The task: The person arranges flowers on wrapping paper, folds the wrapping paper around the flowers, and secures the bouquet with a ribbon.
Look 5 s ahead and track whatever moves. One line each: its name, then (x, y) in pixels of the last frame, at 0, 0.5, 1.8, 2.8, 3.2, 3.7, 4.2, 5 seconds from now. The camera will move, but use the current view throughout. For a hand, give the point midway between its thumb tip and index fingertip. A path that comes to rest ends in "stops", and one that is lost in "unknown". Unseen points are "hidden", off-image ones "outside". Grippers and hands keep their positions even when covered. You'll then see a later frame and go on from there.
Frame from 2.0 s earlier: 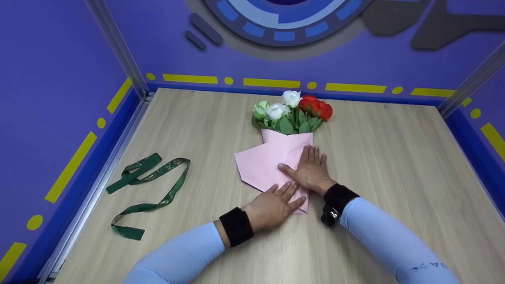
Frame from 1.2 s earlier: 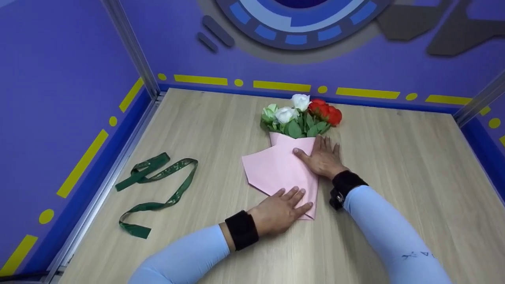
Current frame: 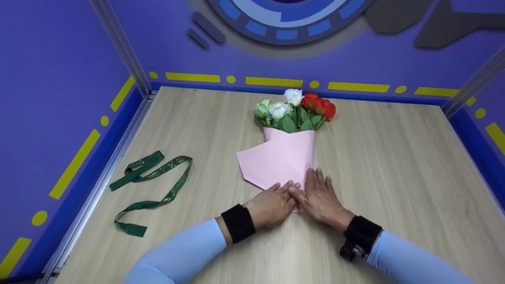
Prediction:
right hand: (304, 182) (303, 164) (300, 185) (312, 231) (313, 200) (304, 197) (307, 177) (299, 169)

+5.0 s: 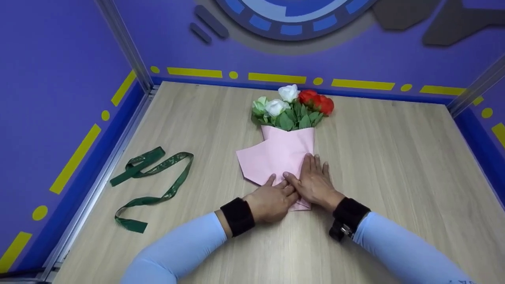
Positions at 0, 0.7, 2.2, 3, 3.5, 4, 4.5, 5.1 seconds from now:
left hand: (296, 201) (299, 200) (298, 199) (296, 197) (297, 194) (266, 181) (257, 166) (280, 186)
right hand: (300, 167) (300, 158) (302, 156) (301, 227) unknown

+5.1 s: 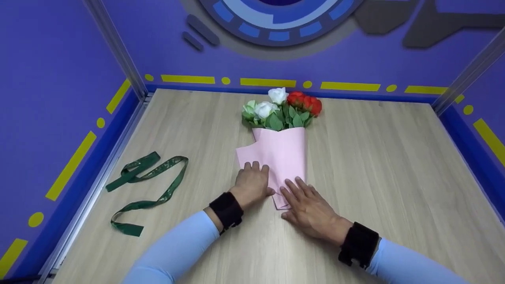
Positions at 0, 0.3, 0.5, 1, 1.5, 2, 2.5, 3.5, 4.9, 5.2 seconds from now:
rose bouquet wrapped in pink paper: (279, 144) (298, 143) (311, 144) (311, 144) (335, 142) (363, 140) stops
green ribbon: (181, 160) (181, 160) (181, 160) (181, 160) (181, 160) (181, 160) (181, 160) (181, 160) (232, 173) (247, 172)
left hand: (273, 185) (288, 182) (298, 183) (286, 178) (279, 175) (274, 176) (274, 176) (238, 169) (271, 195) (266, 189)
right hand: (287, 202) (300, 202) (309, 195) (301, 180) (326, 178) (356, 174) (356, 171) (331, 171) (272, 192) (275, 208)

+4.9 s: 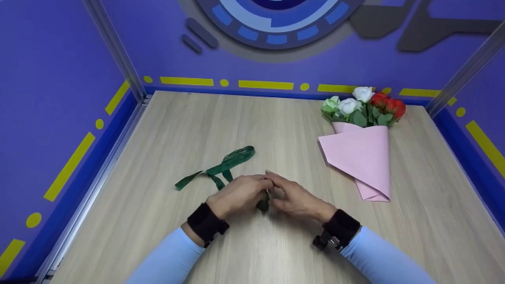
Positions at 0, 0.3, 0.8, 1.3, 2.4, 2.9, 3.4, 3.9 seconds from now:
green ribbon: (230, 174) (246, 172) (270, 188) (283, 193) (293, 196) stops
left hand: (269, 195) (265, 190) (245, 188) (211, 188) (184, 183) (176, 182) (180, 187) (229, 182)
right hand: (271, 192) (273, 208) (299, 200) (345, 199) (407, 209) (415, 204) (411, 198) (382, 180)

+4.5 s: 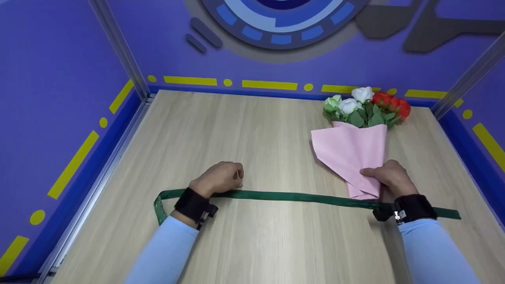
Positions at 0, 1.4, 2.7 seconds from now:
rose bouquet wrapped in pink paper: (358, 139) (341, 136) (312, 123)
left hand: (245, 185) (309, 175) (299, 152)
right hand: (371, 176) (335, 159) (310, 160)

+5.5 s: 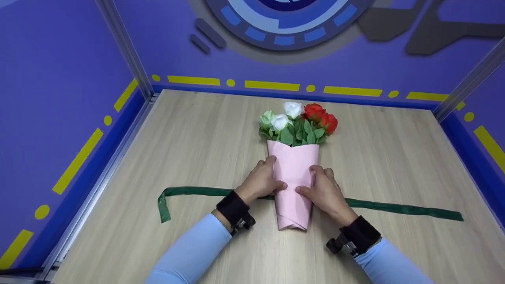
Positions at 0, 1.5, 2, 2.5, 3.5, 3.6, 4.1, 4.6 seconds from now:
green ribbon: (296, 197) (296, 197) (295, 198) (294, 196) (293, 197) (293, 197) (291, 187) (289, 175)
left hand: (283, 174) (223, 194) (220, 175) (225, 158) (257, 150) (262, 151) (292, 161) (303, 169)
right hand: (308, 181) (346, 199) (354, 201) (350, 193) (332, 168) (330, 166) (319, 153) (296, 155)

